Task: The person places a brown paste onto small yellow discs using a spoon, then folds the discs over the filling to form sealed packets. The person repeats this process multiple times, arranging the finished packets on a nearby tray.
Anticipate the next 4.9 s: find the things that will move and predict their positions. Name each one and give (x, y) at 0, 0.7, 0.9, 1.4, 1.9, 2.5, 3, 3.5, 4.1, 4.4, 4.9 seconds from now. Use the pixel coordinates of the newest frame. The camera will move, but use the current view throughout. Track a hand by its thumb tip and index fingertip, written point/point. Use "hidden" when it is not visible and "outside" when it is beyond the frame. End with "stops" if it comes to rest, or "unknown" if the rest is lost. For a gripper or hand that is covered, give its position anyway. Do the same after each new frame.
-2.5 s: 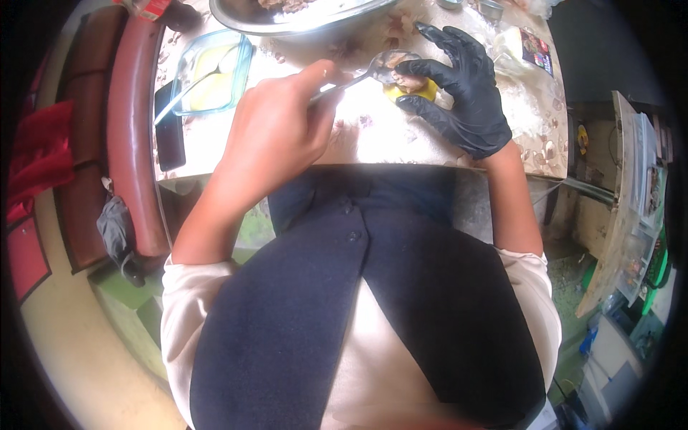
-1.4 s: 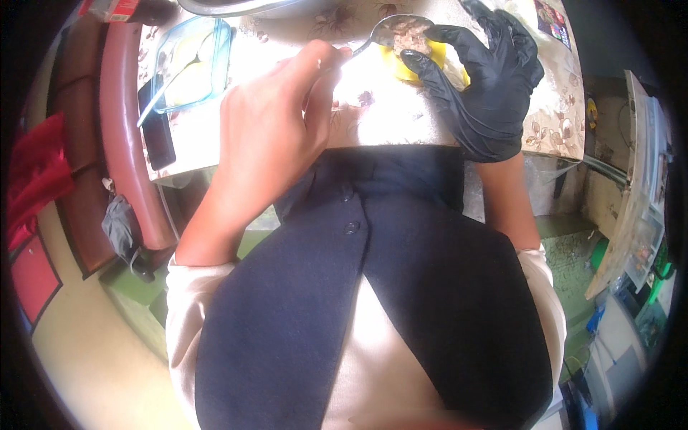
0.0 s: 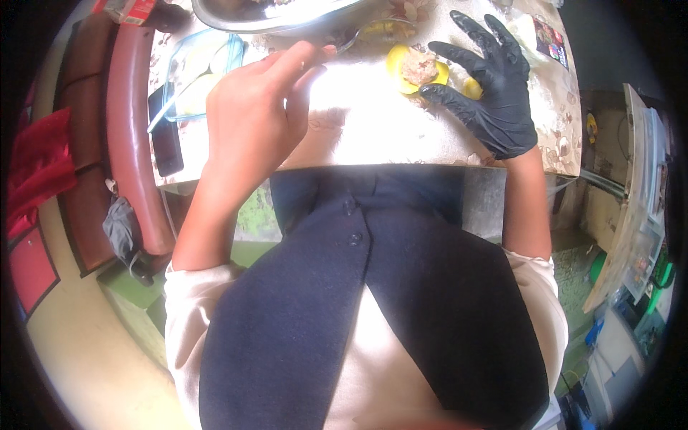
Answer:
metal spoon: (353, 41) (351, 29) outside (254, 11) (260, 5) stops
yellow wrapper with filling in a small tin: (417, 69) (417, 69) (413, 71) (415, 72) (414, 73) (412, 82) (412, 80) (415, 79) (418, 76) stops
left hand: (308, 73)/(319, 55) (285, 75)/(309, 53) (223, 30)/(225, 9) (226, 14)/outside (383, 73)/(391, 93) (385, 76)/(383, 86) (392, 73)/(385, 70) (393, 70)/(386, 66) (396, 73)/(399, 65) (394, 103)/(401, 51) (404, 85)/(405, 41)
right hand: (429, 85)/(433, 48) (436, 88)/(440, 60) (428, 90)/(425, 56) (445, 103)/(451, 74) (442, 67)/(455, 72) (444, 80)/(455, 79) (413, 94)/(417, 59) (437, 96)/(438, 49) (430, 97)/(431, 36) (432, 97)/(434, 31) (431, 89)/(428, 25)

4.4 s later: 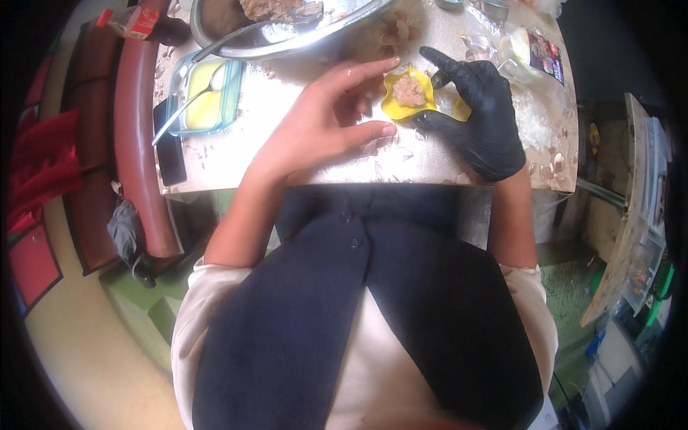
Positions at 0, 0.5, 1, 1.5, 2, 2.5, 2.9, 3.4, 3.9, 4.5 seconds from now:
left hand: (384, 124)/(392, 71) (394, 106)/(397, 61) (385, 99)/(385, 72) (388, 90)/(389, 62) (386, 111)/(388, 77) (399, 101)/(394, 68) (394, 92)/(393, 65) (402, 78)/(394, 57) (388, 74)/(380, 62) (361, 94)/(358, 82)
right hand: (423, 116)/(424, 51) (422, 109)/(417, 45) (417, 107)/(411, 50) (417, 109)/(412, 47) (415, 109)/(408, 48) (422, 113)/(412, 57) (433, 106)/(418, 59) (439, 89)/(418, 50) (449, 97)/(419, 81) (445, 99)/(415, 85)

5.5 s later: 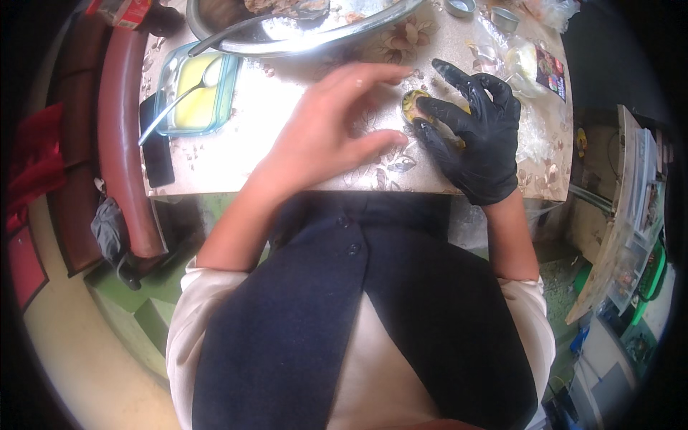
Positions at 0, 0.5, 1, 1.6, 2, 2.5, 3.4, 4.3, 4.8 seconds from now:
metal spoon: (256, 19) (256, 19) (256, 19) (256, 19) (256, 19) (287, 22) (344, 8) outside (356, 82)
left hand: (393, 127)/(399, 76) (408, 124)/(419, 58) (411, 127)/(416, 57) (411, 126)/(416, 56) (404, 143)/(428, 74) (273, 25)/(253, 30) (298, 20)/(304, 8) (253, 6)/(256, 2) (311, 88)/(307, 78)
right hand: (431, 123)/(424, 108) (417, 135)/(417, 113) (409, 144)/(420, 109) (415, 146)/(431, 115) (451, 133)/(457, 101) (431, 72)/(438, 31) (436, 95)/(429, 57) outside (442, 92)/(435, 64)

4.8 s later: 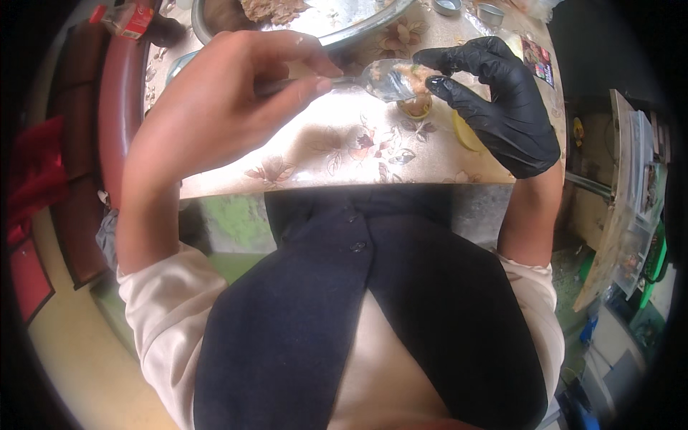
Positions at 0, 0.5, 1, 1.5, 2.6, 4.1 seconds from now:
metal spoon: (355, 81) (350, 102) (348, 101) (346, 99) (286, 112) (258, 60)
left hand: (314, 88)/(309, 79) (318, 105)/(319, 95) (314, 106)/(304, 105) (316, 105)/(315, 102) (240, 140)/(248, 122) (187, 114)/(199, 91)
right hand: (435, 86)/(427, 61) (422, 98)/(417, 79) (428, 102)/(422, 83) (416, 100)/(419, 84) (434, 109)/(427, 89) (434, 121)/(426, 113)

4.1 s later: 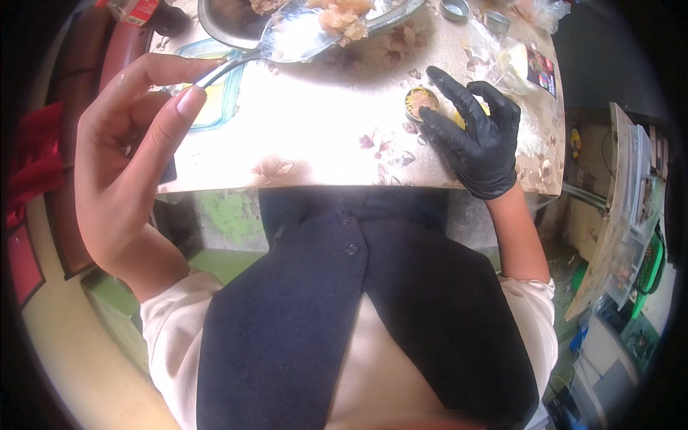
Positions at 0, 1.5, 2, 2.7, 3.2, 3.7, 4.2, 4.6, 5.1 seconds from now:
metal spoon: (263, 49) (247, 16) (250, 14) (268, 16) (277, 19) stops
yellow wrapper with filling in a small tin: (421, 104) (420, 95) (415, 86) (457, 66) outside outside hidden hidden hidden
small metal tin: (496, 24) (496, 24) (496, 24) (496, 24) (496, 24) (496, 24) (496, 24) (496, 24) (474, 17)
left hand: (187, 101)/(201, 79) (197, 49)/(206, 41) (204, 46)/(214, 37) (244, 14)/(236, 15) (241, 42)/(207, 18) (293, 128)/(277, 116) (307, 136)/(297, 117) (289, 128)/(282, 110) (286, 104)/(285, 94)
right hand: (435, 122)/(429, 113) (408, 116)/(429, 90) (403, 113)/(426, 75) (443, 87)/(467, 19) unknown

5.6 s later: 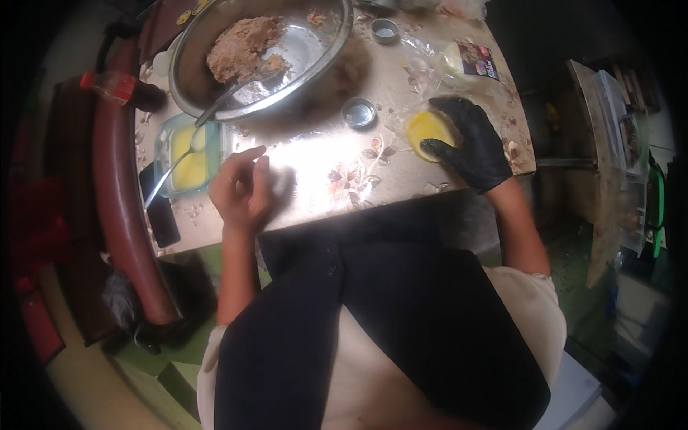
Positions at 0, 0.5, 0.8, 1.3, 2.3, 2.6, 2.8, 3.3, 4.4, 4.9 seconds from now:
yellow wrapper disc: (429, 134) (429, 134) (429, 135) (428, 134) (422, 131) (423, 132) (424, 132) (423, 133) (425, 126) (335, 135)
right hand: (426, 140)/(432, 104) (437, 142)/(441, 109) (437, 140)/(443, 107) (442, 133)/(441, 109) (443, 129)/(436, 115) (442, 122)/(441, 113) (445, 123)/(443, 111) (434, 123)/(428, 110) (453, 131)/(450, 122) (391, 138)/(368, 125)

